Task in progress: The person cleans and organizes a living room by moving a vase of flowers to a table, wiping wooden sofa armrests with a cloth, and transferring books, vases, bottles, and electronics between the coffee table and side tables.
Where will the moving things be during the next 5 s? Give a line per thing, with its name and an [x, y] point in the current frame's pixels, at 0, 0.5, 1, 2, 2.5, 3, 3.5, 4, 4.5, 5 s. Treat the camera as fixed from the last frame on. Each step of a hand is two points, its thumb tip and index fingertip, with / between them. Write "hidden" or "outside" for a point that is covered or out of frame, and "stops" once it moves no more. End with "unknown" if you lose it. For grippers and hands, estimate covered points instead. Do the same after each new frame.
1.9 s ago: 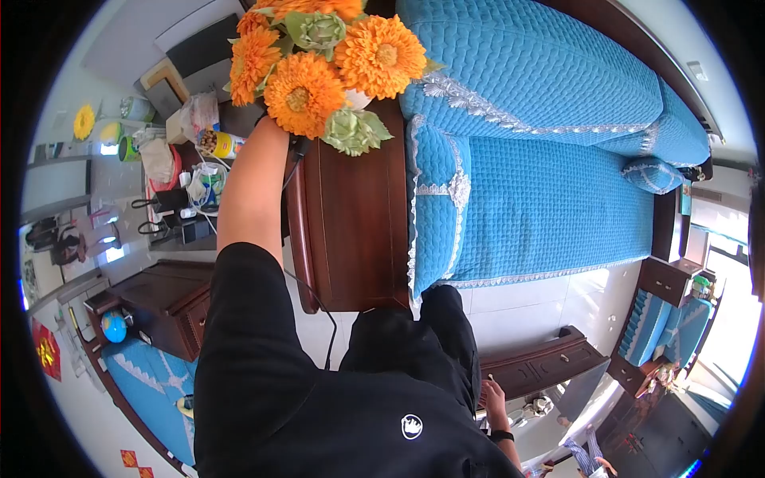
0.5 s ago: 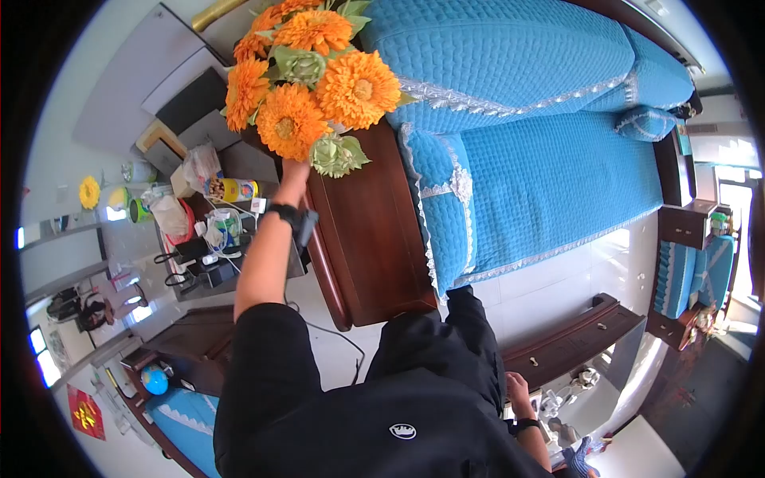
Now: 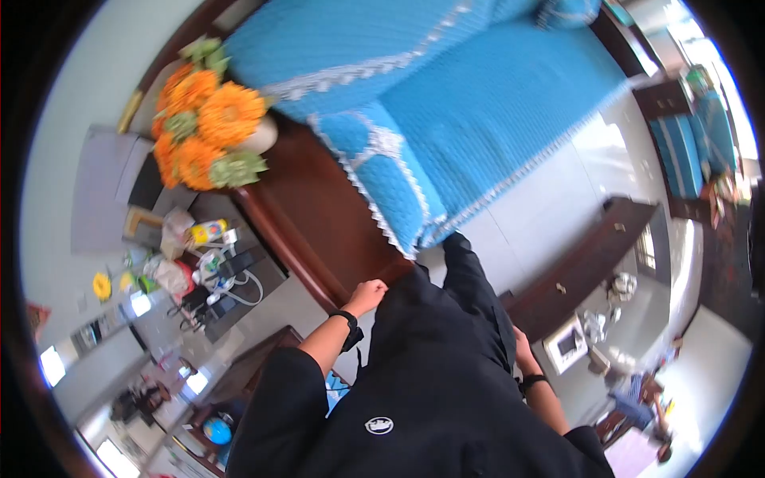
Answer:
clear plastic water bottle: [594, 323] [594, 323] [594, 323] [596, 330] [593, 342] [604, 352] [560, 332] [540, 294] [498, 282] [377, 251]
left hand: [382, 286]/[384, 289] [447, 292]/[444, 296] [526, 248]/[519, 254] [620, 277]/[616, 276] [620, 270]/[617, 267] [612, 351]/[611, 359] [618, 296]/[616, 296] [605, 301]/[602, 300] [566, 316]/[565, 312] [490, 366]/[489, 361]
right hand: [503, 332]/[501, 329] [539, 319]/[536, 321] [566, 333]/[561, 332] [605, 332]/[603, 341] [602, 348]/[597, 353] [620, 361]/[612, 364] [577, 331]/[565, 341] [557, 296]/[540, 305] [511, 297]/[492, 288] [382, 267]/[366, 247]

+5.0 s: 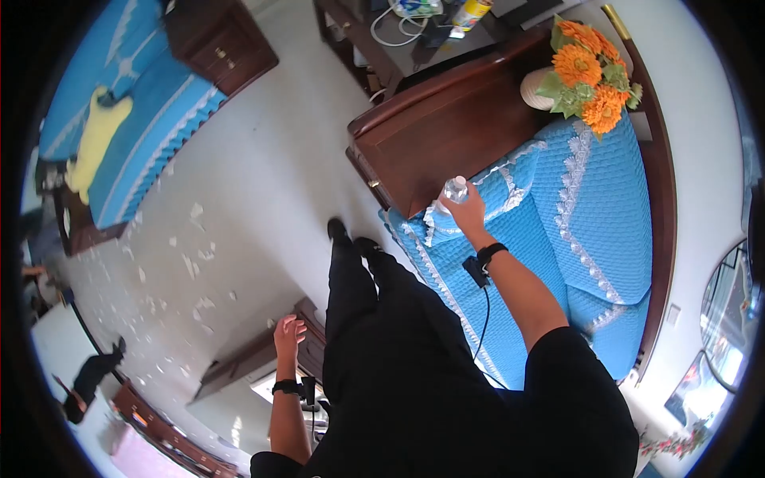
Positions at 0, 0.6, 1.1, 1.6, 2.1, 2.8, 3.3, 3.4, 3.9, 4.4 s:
clear plastic water bottle: [453, 192] [490, 85] [503, 71] stops
small white bottle: [323, 410] [323, 410] [323, 410] [323, 410] [323, 410] [323, 410] [322, 410] [320, 411] [291, 407] [303, 336]
left hand: [294, 322]/[295, 317] [265, 236]/[269, 237] [273, 226]/[276, 230] [299, 252]/[302, 253] [330, 339]/[332, 334] [344, 405]/[344, 408] [319, 412]/[318, 414] [319, 414]/[317, 415] [292, 414]/[286, 413] [311, 364]/[300, 357]
right hand: [442, 197]/[461, 183] [482, 85]/[503, 84] [492, 72]/[509, 74] [433, 182]/[432, 156] [427, 227]/[422, 214] [330, 358]/[331, 351] [291, 346]/[296, 339] [278, 349]/[282, 342] [291, 412]/[283, 408] [307, 347]/[295, 337]

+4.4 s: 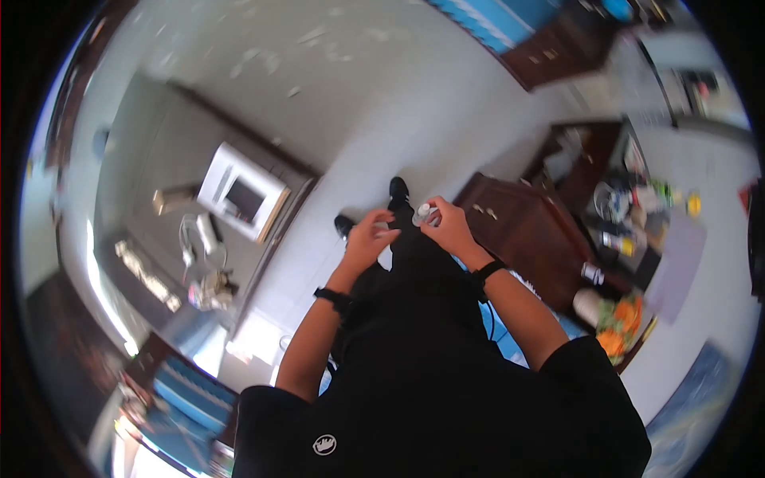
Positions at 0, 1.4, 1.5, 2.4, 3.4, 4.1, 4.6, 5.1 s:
left hand: [393, 232]/[387, 215] [453, 176]/[446, 178] [453, 180]/[446, 182] [332, 259]/[334, 257] [208, 313]/[209, 313] [194, 300]/[186, 295] [197, 302]/[183, 296] [193, 301]/[177, 294]
right hand: [422, 223]/[428, 207] [586, 260]/[587, 267] [582, 262]/[582, 269] [479, 229]/[478, 222] [282, 219]/[289, 222] [289, 324]/[297, 320] [290, 319]/[294, 317] [292, 317]/[297, 316]

